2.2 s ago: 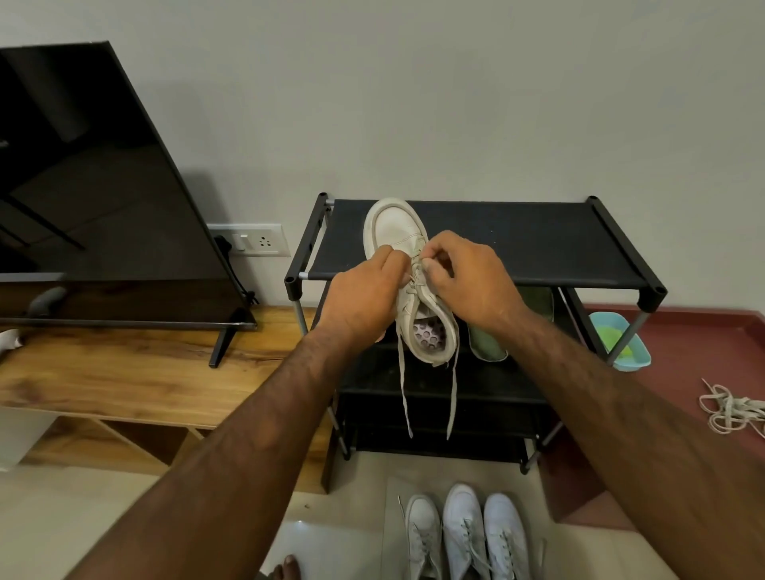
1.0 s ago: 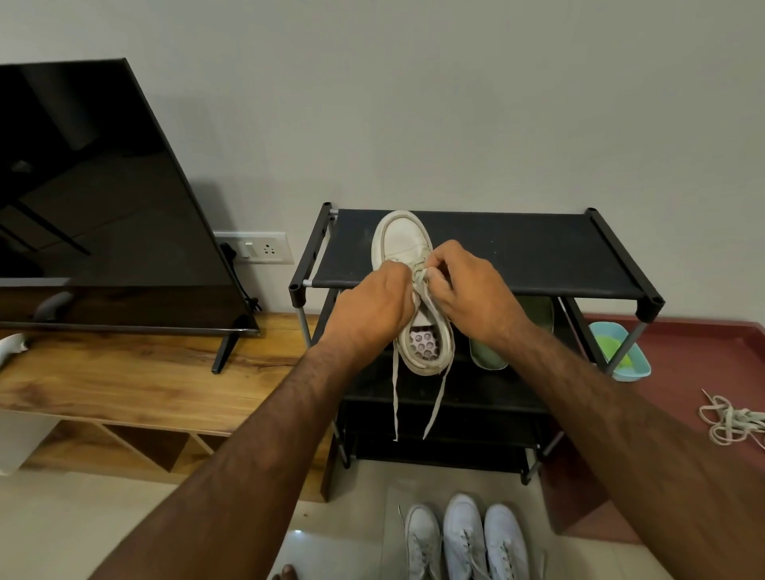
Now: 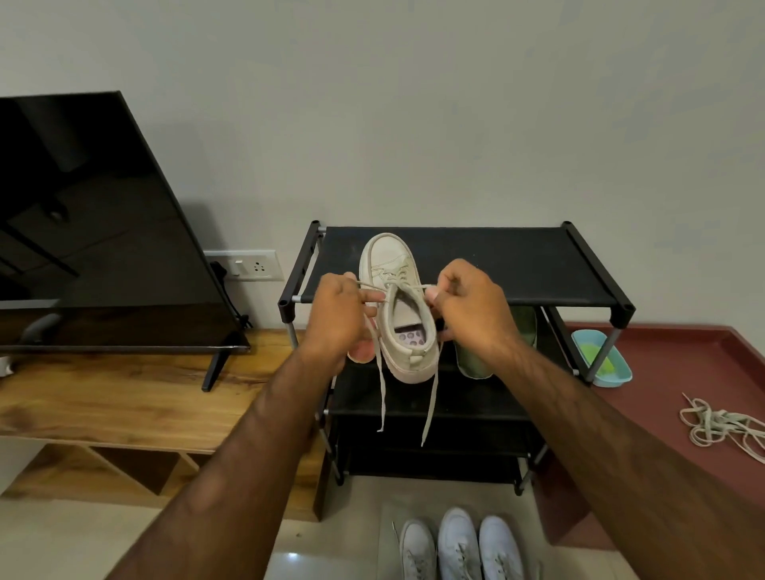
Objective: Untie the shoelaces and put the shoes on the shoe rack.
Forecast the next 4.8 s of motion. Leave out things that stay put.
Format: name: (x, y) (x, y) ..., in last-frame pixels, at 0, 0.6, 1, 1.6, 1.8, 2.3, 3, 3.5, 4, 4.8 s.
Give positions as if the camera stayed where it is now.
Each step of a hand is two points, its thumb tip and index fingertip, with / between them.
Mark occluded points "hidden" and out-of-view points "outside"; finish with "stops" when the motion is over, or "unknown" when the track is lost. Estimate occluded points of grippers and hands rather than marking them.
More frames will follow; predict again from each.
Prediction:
cream sneaker with pink heel stripe: (399, 307) (391, 282) (397, 274) (393, 271) (396, 271) (400, 266) (402, 258) (394, 269) (396, 276) (399, 274)
left hand: (348, 276)/(372, 294) (353, 223)/(369, 239) (374, 213)/(384, 221) (361, 193)/(370, 184) (395, 227)/(398, 209) (401, 235)/(397, 238) (393, 215)/(398, 226) (395, 222)/(395, 230) (380, 234)/(398, 236) (392, 253)/(386, 261)
right hand: (431, 289)/(436, 294) (424, 235)/(426, 238) (418, 218)/(417, 231) (402, 206)/(400, 216) (397, 170)/(393, 189) (408, 57)/(405, 87) outside (392, 125)/(381, 145) (397, 254)/(403, 263) (402, 248)/(399, 254)

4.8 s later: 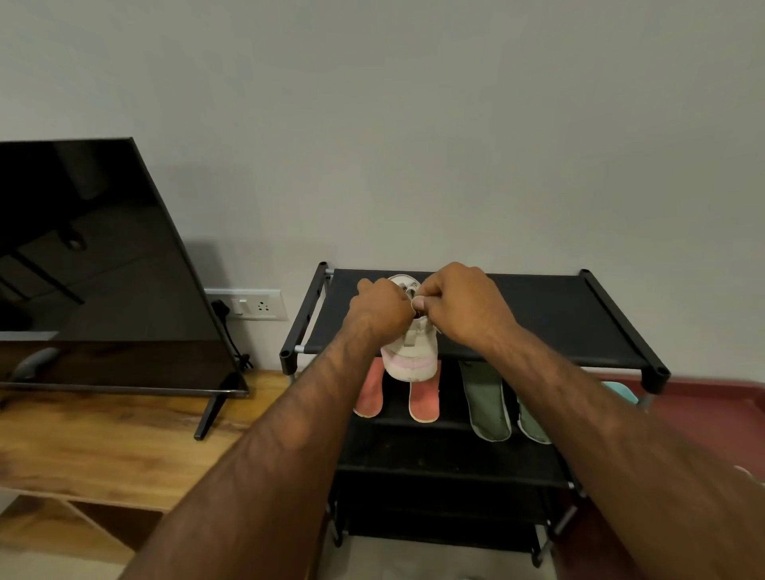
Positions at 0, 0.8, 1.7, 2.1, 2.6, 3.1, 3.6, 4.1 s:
cream sneaker with pink heel stripe: (410, 328) (410, 327) (408, 328) (403, 326) (343, 304) (335, 305) (338, 302) (346, 343)
left hand: (403, 304)/(396, 311) (404, 311)/(378, 295) (404, 315)/(368, 303) (403, 316)/(400, 327) (338, 288)/(347, 304) (323, 282)/(334, 300) (325, 279)/(325, 293) (453, 532)/(447, 522)
right hand: (414, 302)/(411, 307) (416, 312)/(419, 313) (395, 285)/(404, 294) (423, 298)/(423, 319) (357, 273)/(361, 295) (342, 265)/(349, 285) (362, 277)/(368, 305) (458, 521)/(449, 538)

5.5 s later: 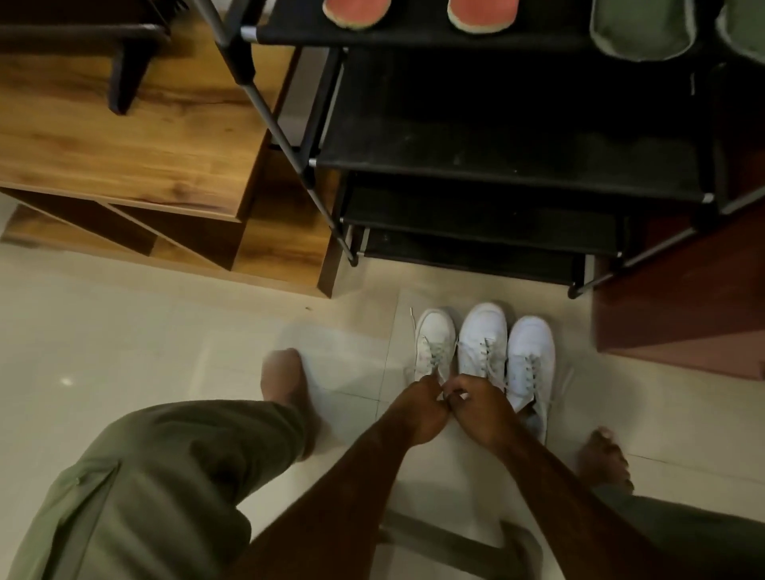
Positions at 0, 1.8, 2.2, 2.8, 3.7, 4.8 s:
cream sneaker with pink heel stripe: (434, 356) (427, 366) (426, 376) (414, 421) hidden outside
right hand: (453, 395)/(439, 401) (435, 400)/(434, 371) (428, 422)/(425, 391) (423, 511)/(417, 412) unknown

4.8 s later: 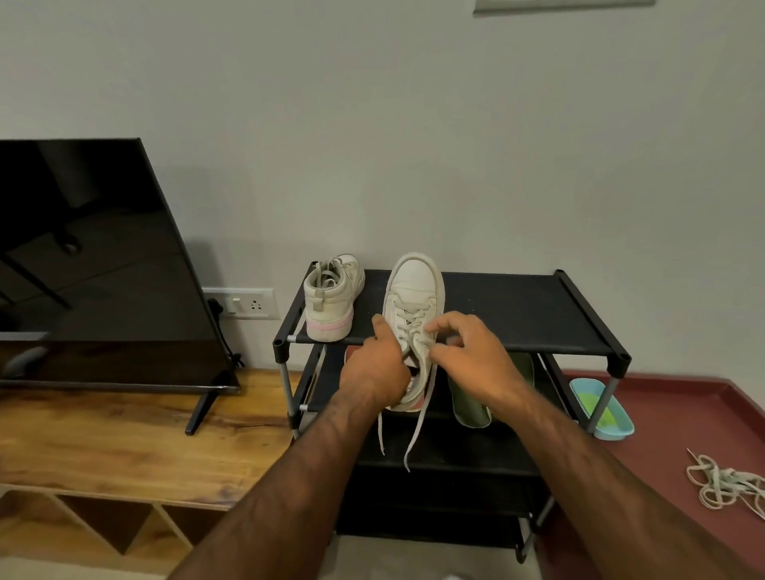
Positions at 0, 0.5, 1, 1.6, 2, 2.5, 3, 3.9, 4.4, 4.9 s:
left hand: (401, 371)/(378, 314) (394, 370)/(375, 315) (392, 368)/(371, 317) (394, 369)/(372, 317) (400, 365)/(369, 316) (390, 315)/(399, 305) (391, 315)/(392, 302) (394, 310)/(389, 309) (392, 314)/(395, 313) (398, 314)/(388, 310)
right hand: (428, 346)/(423, 328) (423, 307)/(418, 306) (424, 300)/(419, 300) (428, 312)/(423, 299) (417, 317)/(404, 309) (421, 316)/(420, 303) (418, 311)/(422, 301) (416, 311)/(420, 311) (412, 311)/(419, 307) (412, 320)/(415, 314)

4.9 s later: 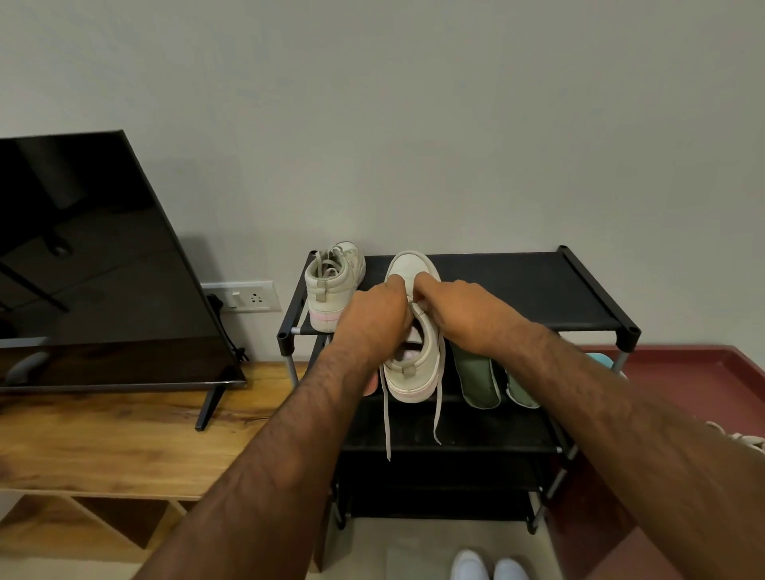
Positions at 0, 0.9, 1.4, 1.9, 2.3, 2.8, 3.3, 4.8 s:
left hand: (404, 300)/(393, 296) (397, 295)/(391, 300) (399, 301)/(395, 306) (395, 308)/(405, 302) (401, 324)/(403, 306) (403, 319)/(395, 315) (397, 323)/(395, 324) (404, 311)/(394, 306)

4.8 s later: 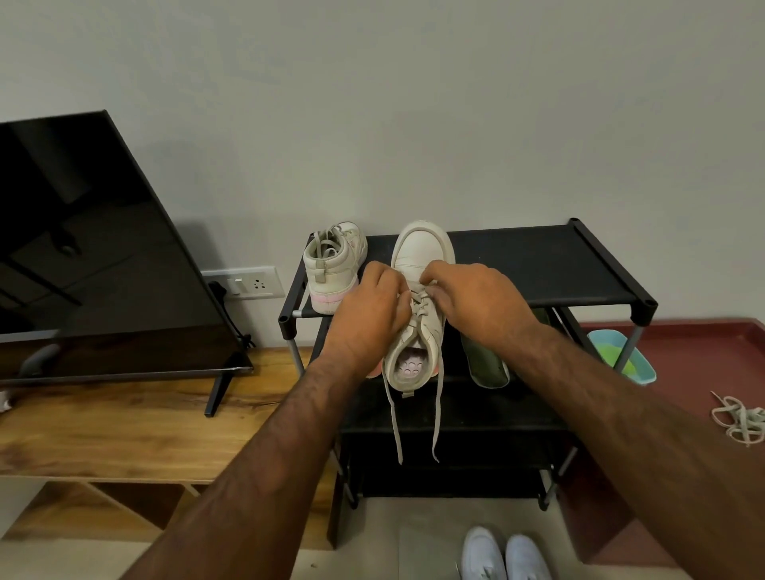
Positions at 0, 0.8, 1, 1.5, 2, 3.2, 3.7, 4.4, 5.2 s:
cream sneaker with pink heel stripe: (418, 307) (418, 305) (419, 304) (418, 307) (429, 301) (426, 284) (430, 285) (436, 282) (434, 275)
left hand: (407, 290)/(397, 285) (402, 281)/(401, 282) (400, 299)/(400, 298) (386, 300)/(385, 313) (391, 248)/(398, 260) (410, 191)/(420, 192) (437, 236)/(437, 237) (435, 248)/(424, 235) (430, 241)/(434, 240)
right hand: (426, 283)/(427, 281) (421, 330)/(430, 309) (417, 336)/(434, 314) (426, 324)/(439, 327) (440, 249)/(446, 259) (439, 230)/(428, 235) (447, 171)/(426, 193) (455, 20)/(449, 57) (452, 34)/(437, 69)

